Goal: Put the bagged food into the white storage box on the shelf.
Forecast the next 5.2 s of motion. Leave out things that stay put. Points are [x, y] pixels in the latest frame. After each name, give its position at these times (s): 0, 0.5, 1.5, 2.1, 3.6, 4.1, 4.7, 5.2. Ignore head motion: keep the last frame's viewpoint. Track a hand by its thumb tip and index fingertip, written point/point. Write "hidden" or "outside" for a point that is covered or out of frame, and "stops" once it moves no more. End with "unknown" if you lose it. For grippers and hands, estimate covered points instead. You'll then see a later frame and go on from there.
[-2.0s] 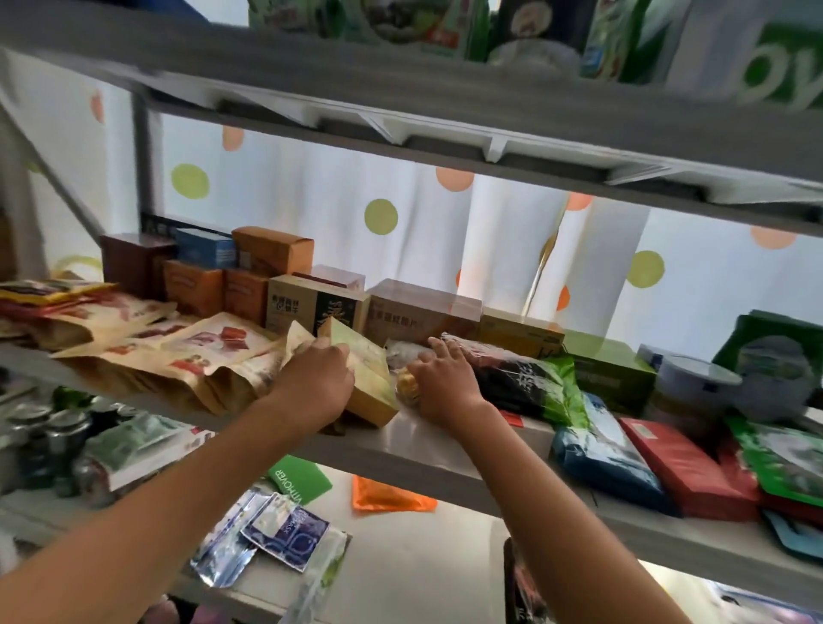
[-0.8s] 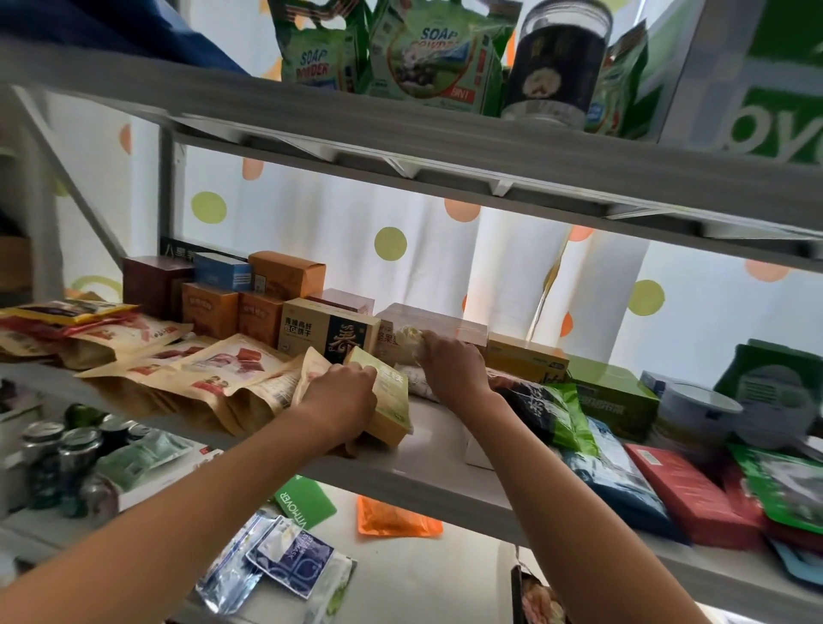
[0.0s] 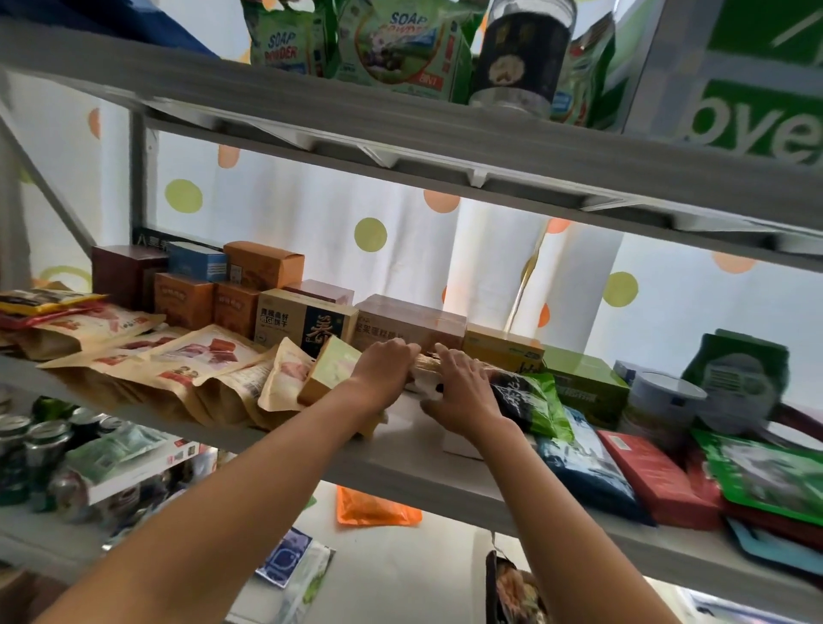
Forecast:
black and green noodle bag: [504, 390] [471, 370] [453, 364] [384, 503] outside outside outside outside
left hand: [407, 369]/[414, 356] [414, 364]/[419, 340] [458, 333]/[429, 210] [406, 415]/[378, 385] outside outside outside outside
right hand: [423, 395]/[438, 341] [475, 371]/[472, 362] [511, 310]/[480, 326] [431, 486]/[459, 459] outside outside outside outside

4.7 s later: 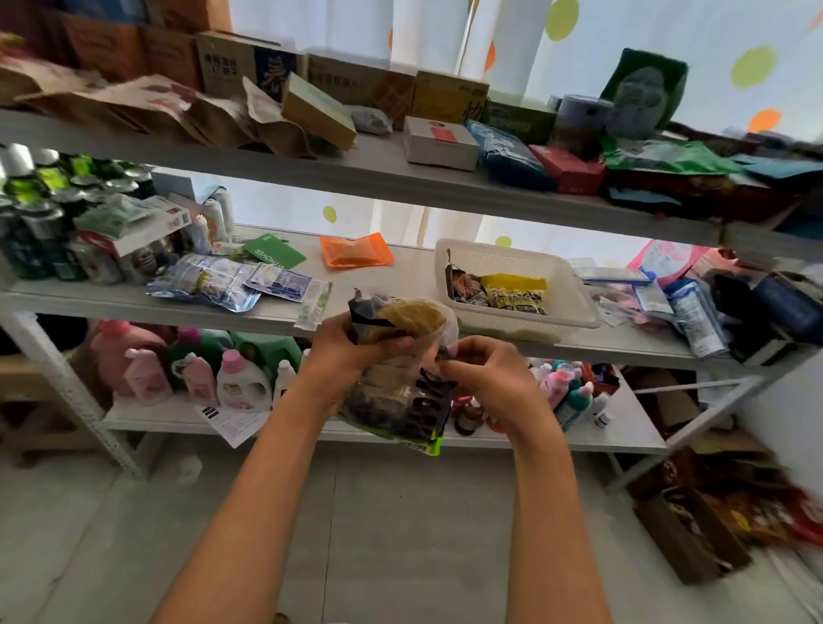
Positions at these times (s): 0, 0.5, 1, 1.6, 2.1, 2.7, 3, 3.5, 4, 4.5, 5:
black and green noodle bag: [399, 376] [403, 382] [388, 358] [382, 370] [391, 365] [379, 338] [408, 349] [489, 341] [506, 385] [601, 451] [603, 433]
left hand: [414, 348]/[400, 321] [421, 356]/[413, 325] [398, 322]/[384, 308] [404, 349]/[400, 318] [417, 342]/[401, 313] [388, 298]/[377, 283] [380, 285]/[361, 279] [494, 368]/[475, 315] [533, 387]/[492, 352] [589, 420]/[576, 396] [589, 387]/[572, 376]
right hand: [429, 369]/[437, 361] [443, 385]/[444, 371] [446, 324]/[440, 325] [405, 350]/[418, 350] [420, 373]/[418, 360] [378, 353]/[394, 330] [412, 327]/[430, 315] [495, 323]/[495, 320] [593, 344]/[522, 375] [601, 425]/[607, 400] [602, 405]/[603, 397]

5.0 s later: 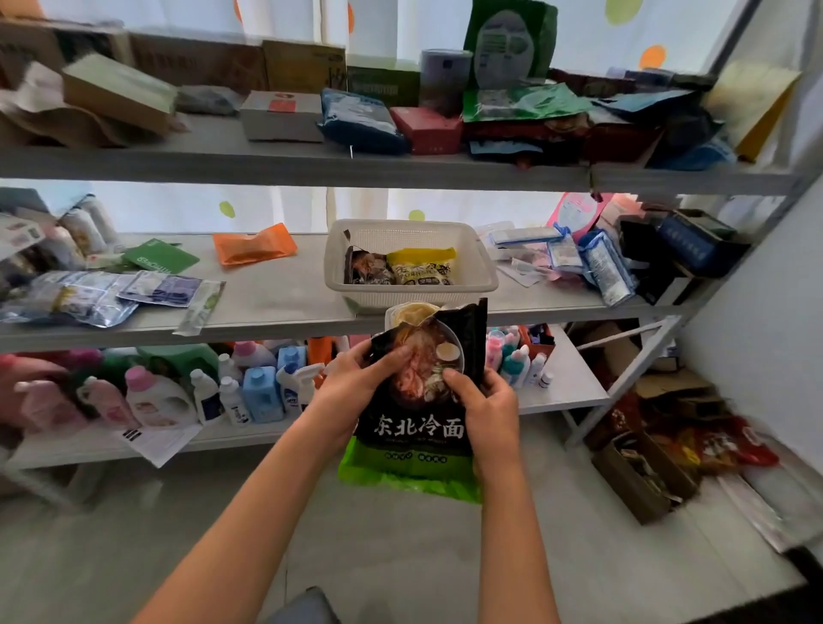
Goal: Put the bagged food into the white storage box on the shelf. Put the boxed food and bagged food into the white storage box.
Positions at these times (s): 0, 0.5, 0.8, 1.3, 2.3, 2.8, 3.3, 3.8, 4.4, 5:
black and green noodle bag: [422, 401] [412, 299] [408, 268] [385, 253] [365, 219] [365, 219] hidden hidden hidden hidden
light green and yellow box: [120, 93] [120, 93] [120, 93] [120, 93] [120, 93] [120, 93] [120, 93] [136, 105] [194, 114] [213, 117]
small white snack packet: [208, 100] [208, 100] [208, 100] [208, 100] [208, 100] [208, 100] [208, 100] [185, 85] [175, 21] [167, 26]
left hand: [412, 355]/[410, 346] [414, 297]/[396, 268] [409, 261]/[380, 245] [372, 249]/[357, 235] [301, 253]/[311, 238] [115, 85]/[121, 89] [136, 34]/[145, 43] [155, 77]/[157, 75] [170, 69]/[168, 63] [173, 70]/[134, 26]
right hand: [441, 371]/[448, 362] [439, 290]/[438, 293] [423, 260]/[421, 266] [384, 244]/[384, 255] [323, 220]/[328, 231] [186, 91]/[192, 105] [204, 96]/[207, 73] [199, 99]/[208, 96] [189, 43]/[205, 50] [194, 17]/[200, 59]

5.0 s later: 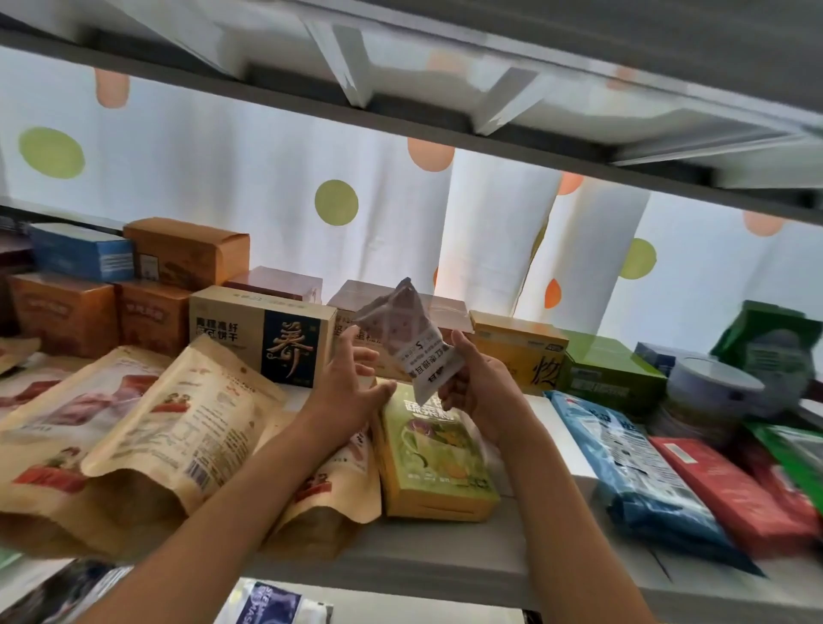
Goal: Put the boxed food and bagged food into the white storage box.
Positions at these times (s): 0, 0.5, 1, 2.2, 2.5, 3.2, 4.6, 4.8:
small white snack packet: [411, 338] [412, 350] [421, 341] [412, 338] [410, 342] [409, 375] [379, 381] [379, 381]
white box with red label: [563, 444] [563, 444] [563, 444] [563, 444] [563, 444] [563, 444] [534, 424] [538, 435]
left hand: [396, 381]/[363, 325] [399, 371]/[367, 318] [375, 349]/[376, 319] [373, 353]/[373, 334] [380, 359]/[374, 332] [407, 386]/[377, 366] [484, 466]/[473, 406] [496, 445]/[480, 404]
right hand: [451, 335]/[432, 370] [453, 335]/[432, 364] [461, 341]/[450, 334] [464, 353]/[451, 343] [461, 348]/[443, 343] [447, 369]/[442, 360] [490, 375]/[517, 404] [511, 374]/[527, 398]

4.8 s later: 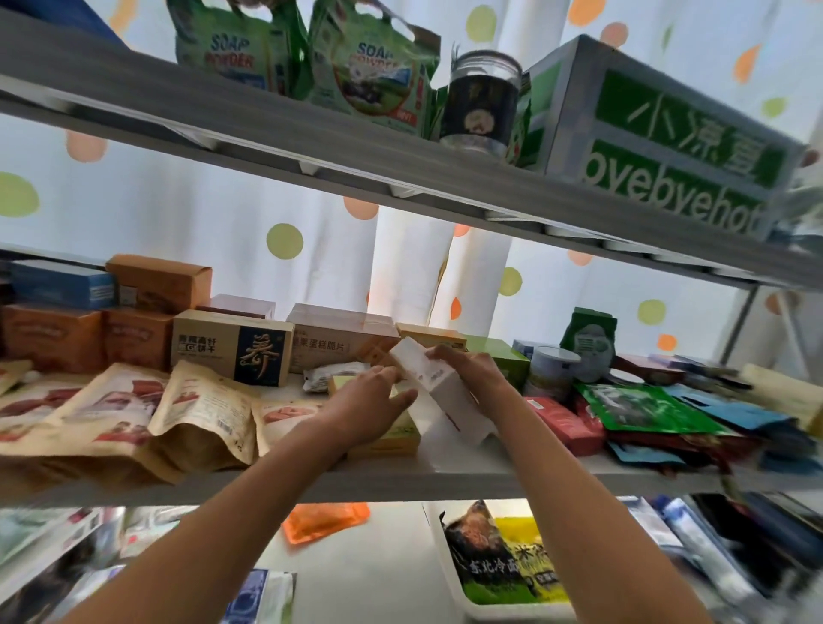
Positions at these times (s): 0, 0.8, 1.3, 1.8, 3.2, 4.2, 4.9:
white box with red label: [444, 390] [484, 479] outside outside outside outside outside
left hand: [418, 388]/[408, 371] [454, 474]/[471, 460] outside outside outside outside outside
right hand: [425, 352]/[436, 369] [501, 454]/[474, 441] outside outside outside unknown

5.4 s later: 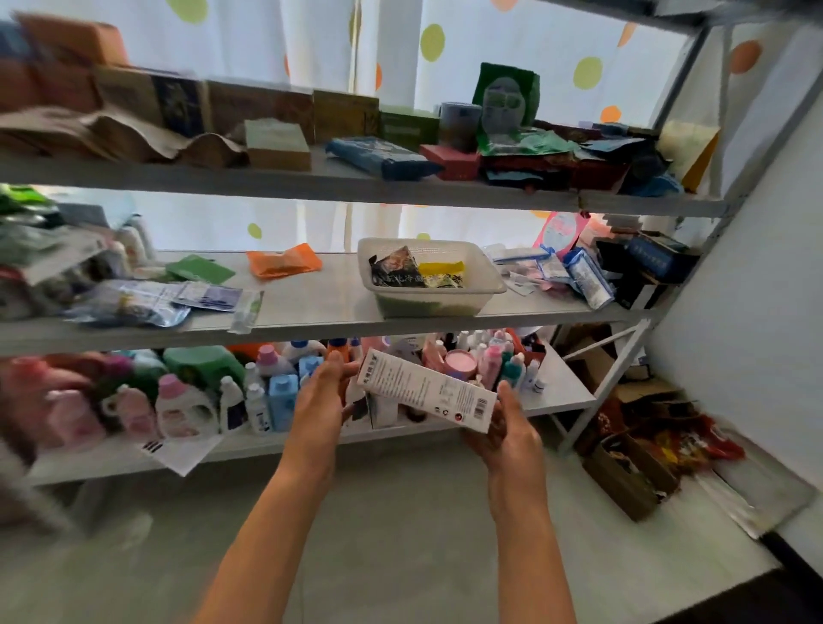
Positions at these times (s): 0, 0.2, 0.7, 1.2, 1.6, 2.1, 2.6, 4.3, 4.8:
white box with red label: [427, 390] [402, 383] [384, 356] [344, 232] [321, 136] [307, 110] [299, 130] [334, 143] [334, 143]
blue food bag: [383, 157] [383, 157] [383, 157] [383, 157] [383, 157] [383, 157] [370, 156] [402, 99] hidden
left hand: [338, 351]/[368, 358] [323, 357]/[345, 361] [322, 359]/[325, 342] [287, 215]/[289, 192] [275, 109]/[274, 93] [285, 55]/[279, 59] [286, 77]/[287, 86] [377, 110]/[389, 94] unknown
right hand: [498, 387]/[471, 393] [458, 395]/[455, 383] [411, 383]/[421, 374] [356, 244]/[374, 256] [341, 148]/[360, 157] [366, 133]/[365, 129] [353, 153]/[383, 147] [389, 72]/[412, 91] unknown

